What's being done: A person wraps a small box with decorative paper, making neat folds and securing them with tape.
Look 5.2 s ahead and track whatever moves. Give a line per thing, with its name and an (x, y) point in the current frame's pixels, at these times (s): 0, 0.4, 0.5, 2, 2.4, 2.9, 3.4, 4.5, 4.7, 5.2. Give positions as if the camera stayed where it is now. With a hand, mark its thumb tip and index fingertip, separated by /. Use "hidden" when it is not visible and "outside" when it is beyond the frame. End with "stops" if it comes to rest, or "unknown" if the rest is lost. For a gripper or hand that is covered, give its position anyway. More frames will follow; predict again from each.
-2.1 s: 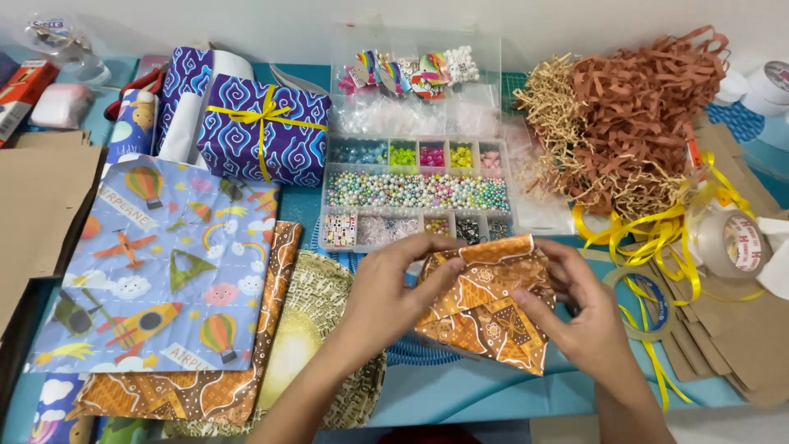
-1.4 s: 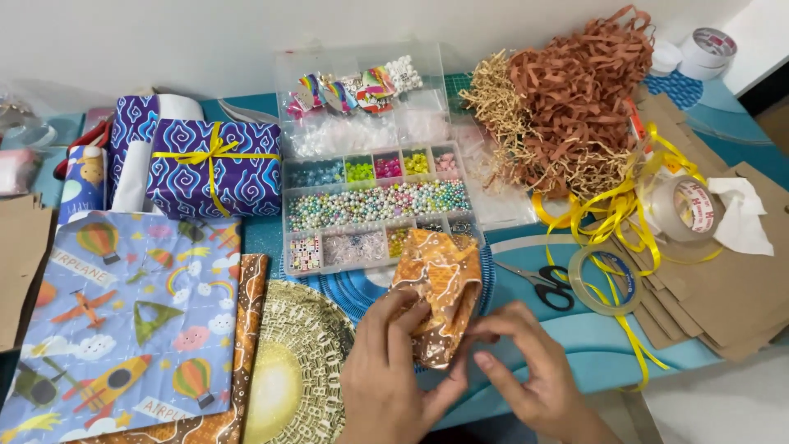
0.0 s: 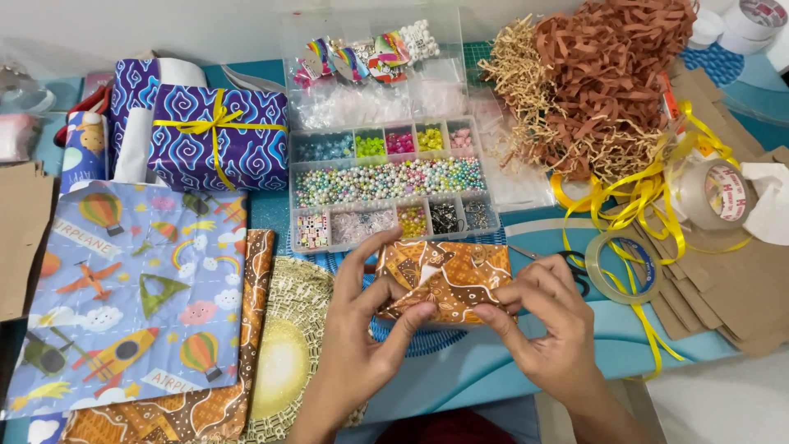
box wrapped in orange patterned paper: (445, 282) (446, 277) (441, 275) (448, 282) (444, 294) (426, 274) (409, 287) stops
thin tape roll with blue core: (624, 265) (624, 265) (624, 265) (624, 265) (624, 265) (624, 265) (625, 264) (529, 355) (528, 355) (525, 373)
left hand: (428, 302)/(410, 310) (416, 288)/(401, 308) (415, 286)/(400, 305) (516, 345)/(485, 306) (537, 362)/(468, 314) (432, 349)/(450, 300) outside/(575, 429) (580, 394)/(550, 312) (576, 397)/(551, 316) (576, 417)/(571, 331)
right hand: (478, 308)/(494, 297) (492, 292)/(514, 306) (490, 287)/(511, 307) (438, 247)/(467, 255) (514, 267)/(462, 261) (460, 340)/(456, 311) (602, 283)/(614, 265) (585, 356)/(567, 329) (566, 345)/(563, 339) (616, 362)/(596, 364)

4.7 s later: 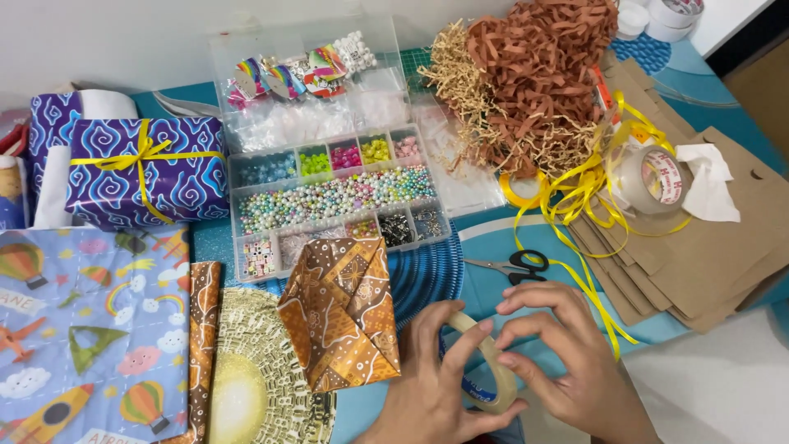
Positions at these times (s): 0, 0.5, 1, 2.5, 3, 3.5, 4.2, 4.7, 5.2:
thin tape roll with blue core: (477, 363) (476, 381) (476, 389) (478, 391) (476, 385) (518, 378) (563, 243) stops
small black-handled scissors: (514, 268) (514, 268) (514, 268) (573, 372) (542, 275) (517, 279) stops
left hand: (525, 400)/(489, 323) (523, 423)/(512, 335) (523, 436)/(513, 342) (519, 438)/(519, 347) (518, 429)/(463, 312) (568, 443)/(492, 326) (504, 433)/(494, 373) (493, 418)/(495, 390) (371, 431)/(333, 418)
right hand: (505, 352)/(504, 345) (552, 363)/(539, 366) (520, 316)/(552, 279) (583, 401)/(563, 363) (549, 298)/(537, 273) (571, 407)/(513, 402) (545, 276)/(543, 250) (498, 415)/(500, 409) (466, 331)/(476, 246)

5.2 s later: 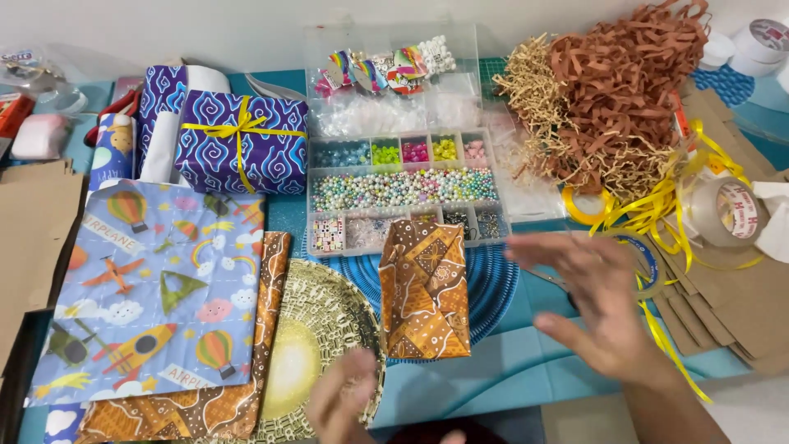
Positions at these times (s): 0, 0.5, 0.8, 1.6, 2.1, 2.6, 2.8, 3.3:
box wrapped in orange patterned paper: (425, 289) (433, 321) (438, 325) (438, 317) (434, 311) (442, 323) (437, 321) (447, 324)
left hand: (430, 409)/(394, 391) (434, 379)/(392, 291) (445, 390)/(413, 281) (404, 307)/(425, 289) (446, 354)/(439, 308) (425, 351)/(442, 319) (431, 345)/(439, 329) (493, 369)/(467, 338)
right hand: (543, 324)/(570, 243) (492, 321)/(527, 234) (460, 301)/(500, 220) (466, 338)/(492, 289) (448, 370)/(483, 334) (477, 387)/(469, 371) (467, 392)/(464, 359) (493, 359)/(541, 329)

